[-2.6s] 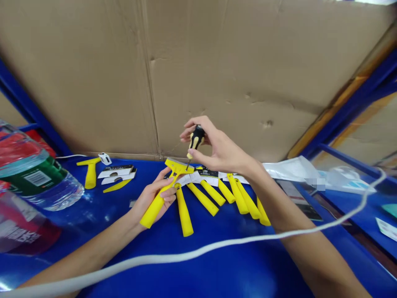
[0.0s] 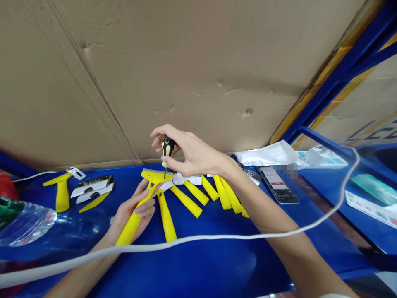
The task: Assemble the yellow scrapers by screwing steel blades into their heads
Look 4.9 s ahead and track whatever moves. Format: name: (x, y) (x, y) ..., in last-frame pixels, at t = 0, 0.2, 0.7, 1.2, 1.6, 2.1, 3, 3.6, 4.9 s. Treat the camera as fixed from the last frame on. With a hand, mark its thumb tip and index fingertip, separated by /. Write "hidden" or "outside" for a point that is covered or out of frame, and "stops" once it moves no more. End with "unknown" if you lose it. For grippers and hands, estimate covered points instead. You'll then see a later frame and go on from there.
black and yellow screwdriver: (167, 152) (165, 156) (163, 157) (162, 158) (163, 157) (162, 157) (161, 159) (162, 157) (166, 158)
right hand: (165, 158)/(153, 144) (166, 159)/(151, 150) (159, 164)/(156, 155) (155, 167)/(153, 153) (156, 167)/(156, 152) (156, 165)/(151, 146) (159, 168)/(149, 150) (164, 166)/(151, 149) (160, 168)/(166, 153)

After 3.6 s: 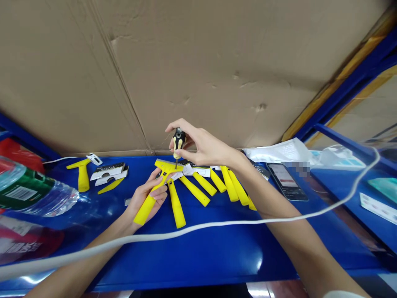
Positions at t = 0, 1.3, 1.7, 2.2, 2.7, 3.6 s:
black and yellow screwdriver: (178, 145) (181, 146) (181, 147) (194, 130) (187, 147) (211, 118)
yellow scraper with blade: (153, 191) (155, 191) (155, 190) (147, 186) (150, 184) (158, 127)
black and white card sleeve: (107, 171) (107, 171) (107, 171) (107, 171) (107, 171) (130, 171)
left hand: (163, 179)/(162, 166) (163, 181)/(163, 167) (164, 179)/(163, 167) (154, 180)/(151, 163) (163, 181)/(158, 165) (137, 171)/(125, 157)
right hand: (179, 153)/(168, 136) (175, 155)/(181, 141) (171, 157)/(188, 138) (179, 117)/(196, 117) (175, 164)/(180, 158) (182, 115)/(193, 117)

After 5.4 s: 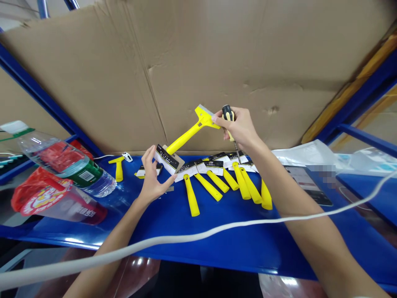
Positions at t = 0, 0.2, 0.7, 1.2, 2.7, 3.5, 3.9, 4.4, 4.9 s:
black and yellow screwdriver: (230, 124) (229, 124) (219, 131) (214, 136) (199, 143) (198, 146) (203, 142) (198, 148) (183, 169)
yellow scraper with blade: (189, 134) (190, 135) (184, 144) (180, 154) (169, 186) (175, 185) (180, 179) (186, 190) (179, 196)
black and white card sleeve: hidden (167, 158) (173, 161) (174, 160) (178, 164) (180, 160) (190, 158) (191, 163) (178, 176)
right hand: (209, 120)/(215, 120) (208, 122)/(214, 122) (199, 131)/(205, 131) (196, 140)/(203, 138) (185, 154)/(186, 154) (185, 155)/(189, 156) (190, 151)/(192, 152) (187, 156)/(193, 156) (179, 172)/(180, 168)

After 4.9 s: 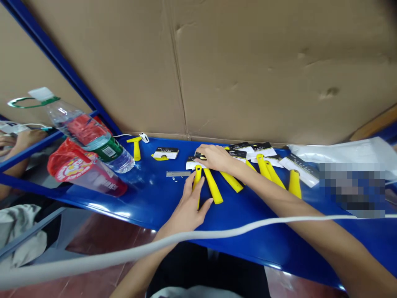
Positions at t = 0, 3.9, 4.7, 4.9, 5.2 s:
black and yellow screwdriver: (201, 156) (262, 121) (216, 138) (215, 145) (231, 166)
yellow scraper with blade: (197, 182) (209, 191) stops
yellow scraper body: (136, 148) (176, 173) (217, 155) (213, 163) (229, 186)
black and white card sleeve: (197, 162) (207, 166) stops
left hand: (210, 198)/(206, 176) (185, 177)/(183, 155) (162, 163)/(160, 156) (161, 165)/(160, 160) (170, 165)/(164, 161)
right hand: (196, 158)/(197, 154) (206, 148)/(225, 137) (194, 147)/(208, 143) (194, 153)/(208, 149) (211, 170)/(220, 167)

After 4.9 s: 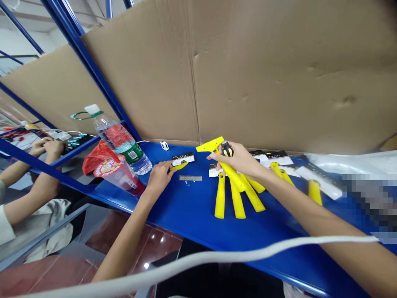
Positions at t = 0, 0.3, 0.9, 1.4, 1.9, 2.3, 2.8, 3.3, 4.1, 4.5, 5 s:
black and yellow screwdriver: (228, 151) (243, 171) (255, 178) (250, 181) (247, 181) (243, 186) (245, 182) (247, 181) (254, 176) (255, 176) (251, 180)
yellow scraper body: (226, 164) (242, 185) (256, 192) (255, 198) (255, 200) (252, 208) (250, 201) (252, 199) (254, 196) (255, 196) (253, 200)
yellow clamp plate: (179, 166) (182, 165) (197, 155) (222, 160) (222, 170) (224, 182) (229, 175) (231, 173) (237, 168) (239, 167) (233, 172)
steel blade: (190, 178) (190, 178) (190, 178) (190, 178) (190, 178) (190, 178) (190, 178) (190, 178) (194, 176) (199, 167) (220, 170)
left hand: (176, 169)/(175, 164) (183, 169)/(178, 165) (201, 162)/(197, 160) (218, 157)/(219, 157) (223, 167)/(222, 163) (233, 179)/(239, 167) (233, 176)/(237, 171) (232, 181)/(237, 168) (195, 179)/(193, 174) (203, 170)/(199, 167) (225, 171)/(221, 174)
right hand: (208, 157)/(220, 155) (223, 174)/(233, 172) (237, 172)/(236, 182) (235, 176)/(233, 193) (231, 181)/(231, 192) (224, 190)/(226, 194) (227, 184)/(228, 185) (228, 180)/(234, 189) (236, 174)/(241, 186) (236, 172)/(241, 185) (231, 178)/(237, 186)

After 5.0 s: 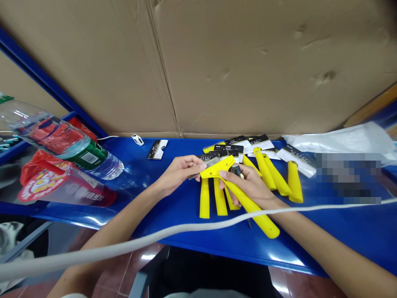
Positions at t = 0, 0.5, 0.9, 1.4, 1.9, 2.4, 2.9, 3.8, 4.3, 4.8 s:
steel blade: (202, 169) (208, 166) (214, 163) (215, 162) (217, 161) (220, 160) (223, 157) (211, 166) (212, 165) (216, 164)
small screw: (169, 182) (169, 182) (169, 182) (169, 182) (169, 182) (169, 182) (169, 182) (170, 183) (177, 165) (208, 175)
left hand: (209, 166)/(205, 169) (214, 169)/(208, 174) (213, 172)/(217, 166) (213, 173)/(213, 166) (209, 171)/(212, 164) (208, 170)/(209, 162) (192, 150)/(196, 148) (172, 182)/(171, 180) (181, 165)/(180, 166) (208, 178)/(210, 178)
right hand: (216, 175)/(222, 182) (211, 183)/(217, 185) (216, 176)/(219, 183) (216, 178)/(220, 183) (216, 177)/(221, 182) (217, 176)/(219, 182) (223, 169)/(225, 178) (215, 173)/(217, 186) stops

